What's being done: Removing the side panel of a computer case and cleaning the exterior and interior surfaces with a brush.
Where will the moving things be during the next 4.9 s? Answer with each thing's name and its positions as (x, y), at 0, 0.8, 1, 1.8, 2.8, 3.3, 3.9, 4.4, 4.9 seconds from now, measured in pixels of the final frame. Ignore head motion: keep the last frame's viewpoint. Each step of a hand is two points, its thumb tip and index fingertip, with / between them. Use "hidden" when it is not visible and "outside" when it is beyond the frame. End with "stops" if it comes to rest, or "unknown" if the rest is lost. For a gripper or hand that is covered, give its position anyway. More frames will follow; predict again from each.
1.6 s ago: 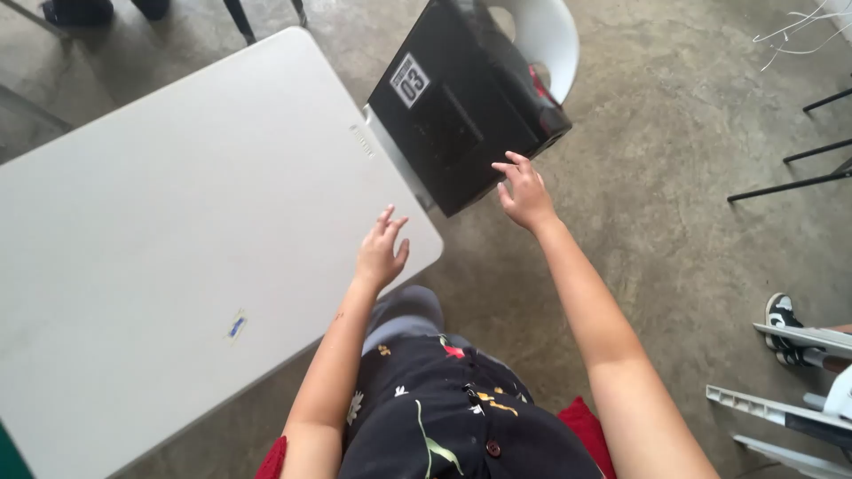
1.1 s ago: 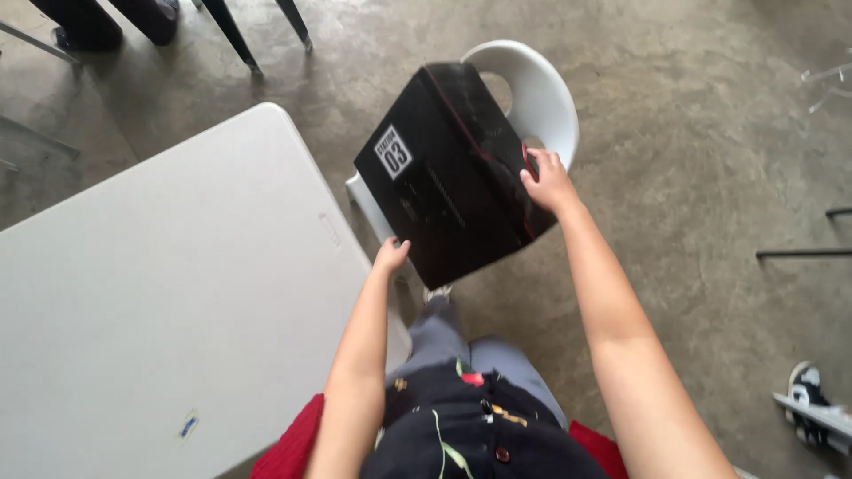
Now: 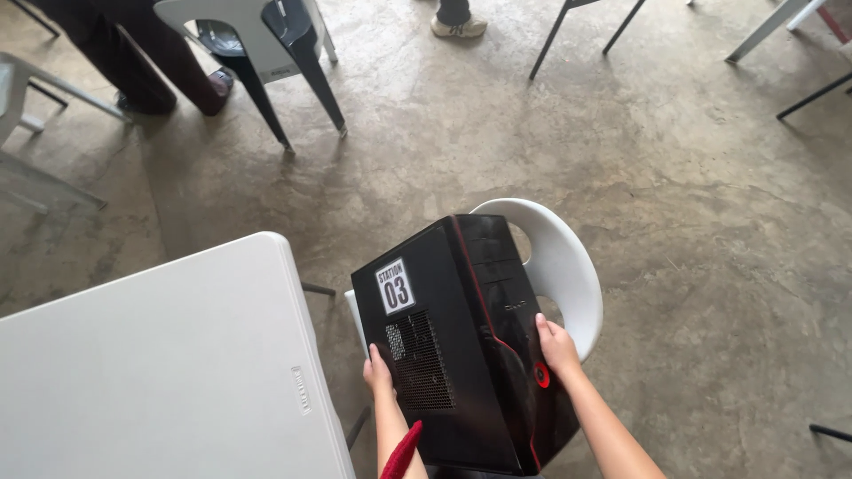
black computer case: (459, 346) (345, 379) (230, 441) outside outside outside outside outside outside
left hand: (369, 341)/(377, 353) (147, 450)/(161, 464) outside outside outside outside outside outside outside
right hand: (539, 313)/(530, 333) (482, 323)/(480, 312) (392, 360)/(388, 339) outside outside outside outside outside outside

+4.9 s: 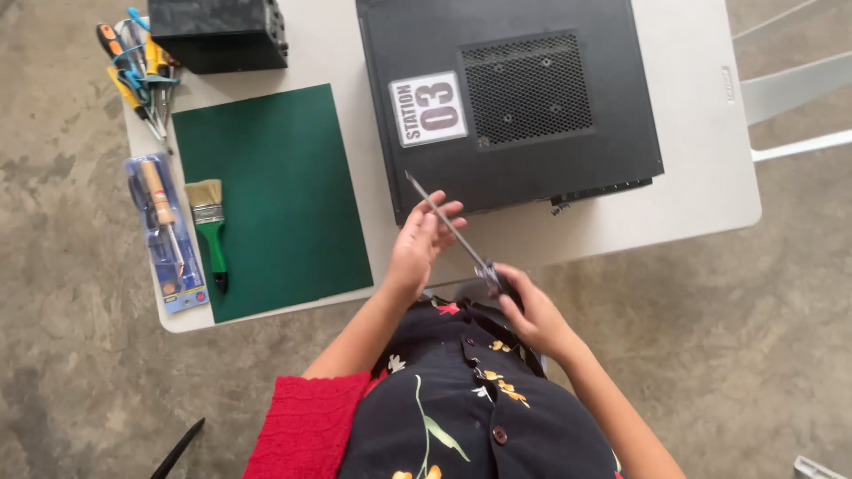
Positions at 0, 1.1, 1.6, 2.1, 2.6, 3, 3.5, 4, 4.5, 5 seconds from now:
long screwdriver with dark handle: (463, 241) (479, 283) (476, 281) (473, 284) (466, 284) (456, 278) stops
left hand: (430, 217)/(440, 195) (445, 222)/(450, 215) (444, 218)/(450, 218) (445, 218)/(452, 215) (443, 215)/(452, 214) (437, 212)/(450, 210) (433, 203)/(445, 196) (434, 201)/(445, 193) (431, 200)/(439, 194) (432, 190)/(437, 189)
right hand: (500, 301)/(492, 267) (504, 342)/(504, 315) (496, 340)/(498, 311) (484, 341)/(491, 311) (471, 327)/(480, 329) (456, 324)/(468, 315) (459, 325)/(458, 306) (460, 322)/(459, 303) (454, 325)/(454, 306) (469, 304)/(437, 318)

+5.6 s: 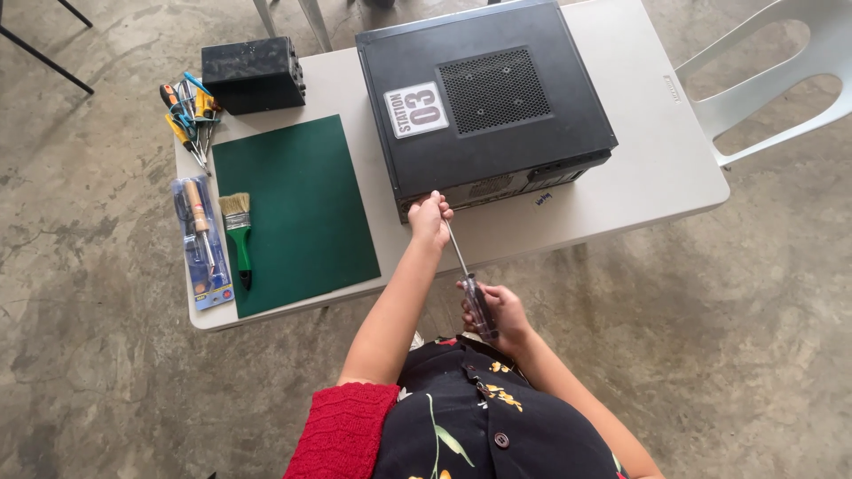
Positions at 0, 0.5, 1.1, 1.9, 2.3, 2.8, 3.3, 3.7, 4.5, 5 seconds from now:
right hand: (485, 284)/(462, 284) (467, 290)/(470, 284) (470, 294)/(471, 291) (471, 327)/(475, 312) (479, 319)/(471, 300) (461, 313)/(470, 294) (459, 319)/(468, 299) (465, 318)/(468, 306) (468, 308)/(480, 286) (467, 318)/(483, 295)

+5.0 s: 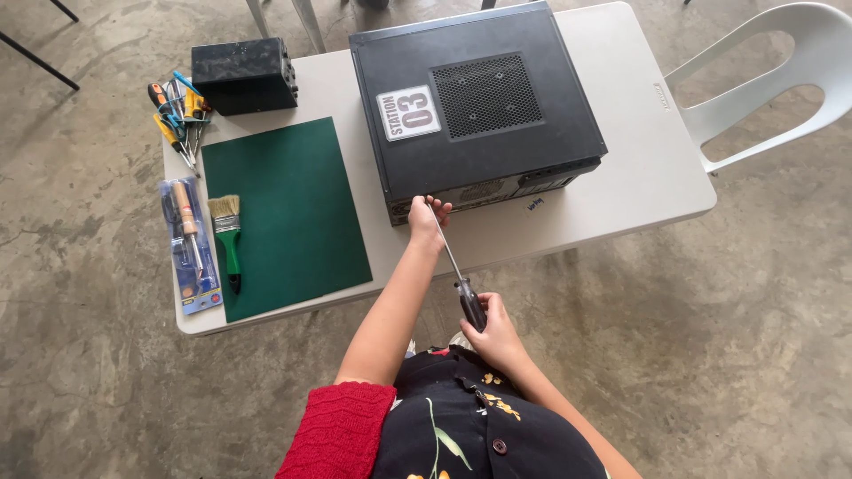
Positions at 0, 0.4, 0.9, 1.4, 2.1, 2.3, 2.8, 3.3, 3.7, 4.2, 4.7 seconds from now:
long screwdriver with dark handle: (455, 267) (455, 273) (462, 272) (479, 282) (323, 227) (323, 230) (321, 226) (321, 226) (325, 225) (313, 194) (324, 192)
green-handled paintbrush: (228, 237) (228, 237) (228, 237) (228, 237) (228, 237) (228, 237) (228, 237) (228, 237) (228, 237) (246, 190) (373, 123)
left hand: (425, 195)/(431, 197) (432, 192)/(425, 195) (426, 198)/(434, 201) (321, 260)/(332, 266) (208, 143)/(207, 139) (214, 134)/(208, 129) (214, 140)/(207, 135) (208, 144)/(203, 141) (222, 157)/(212, 156) (234, 175)/(230, 161) (315, 82)/(304, 75)
right hand: (462, 322)/(478, 298) (465, 326)/(476, 294) (471, 321)/(480, 294) (499, 329)/(501, 307) (351, 248)/(352, 232) (354, 249)/(353, 232) (352, 246)/(350, 229) (352, 246)/(350, 230) (353, 245)/(350, 226) (335, 221)/(324, 195) (412, 148)/(408, 143)

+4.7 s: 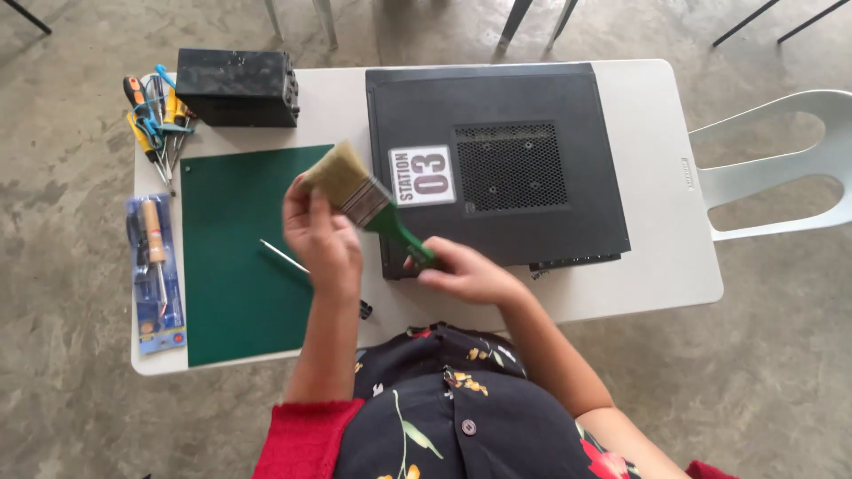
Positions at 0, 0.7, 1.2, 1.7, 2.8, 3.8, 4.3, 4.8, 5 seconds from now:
green-handled paintbrush: (374, 210) (407, 84) (508, 38) (653, 40) (404, 146) (382, 189) (487, 37) (548, 91) (591, 66)
left hand: (315, 191)/(303, 181) (415, 205)/(373, 191) (410, 203)/(371, 188) (407, 200)/(368, 186) (400, 208)/(373, 191) (413, 256)/(373, 220) stops
right hand: (415, 278)/(411, 262) (408, 70)/(414, 73) (499, 17)/(520, 8) (627, 48)/(624, 48) (400, 134)/(400, 140) (383, 174)/(382, 178) (495, 46)/(504, 45) (555, 69)/(564, 78) (589, 73)/(604, 74)

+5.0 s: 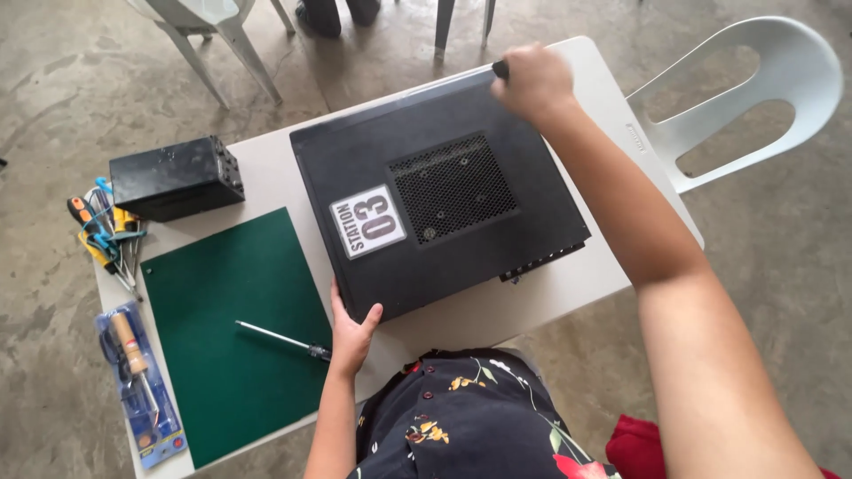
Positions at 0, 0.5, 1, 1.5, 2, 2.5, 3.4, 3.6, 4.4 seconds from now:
green-handled paintbrush: (503, 71) (440, 135) (500, 134) (362, 182) (352, 132) (405, 126) (409, 203) (411, 225) (451, 259)
left hand: (379, 304)/(333, 277) (379, 305)/(333, 278) (377, 302)/(333, 274) (380, 303)/(330, 280) (373, 307)/(330, 278) (372, 308)/(330, 281) (374, 302)/(325, 278) (351, 292)/(306, 265) (350, 242)/(332, 218)
right hand: (499, 82)/(514, 78) (442, 116)/(441, 119) (501, 111)/(501, 112) (364, 192)/(363, 183) (340, 114)/(364, 105) (404, 106)/(409, 114) (509, 73)/(522, 76) (395, 218)/(407, 221) (427, 264)/(432, 261)

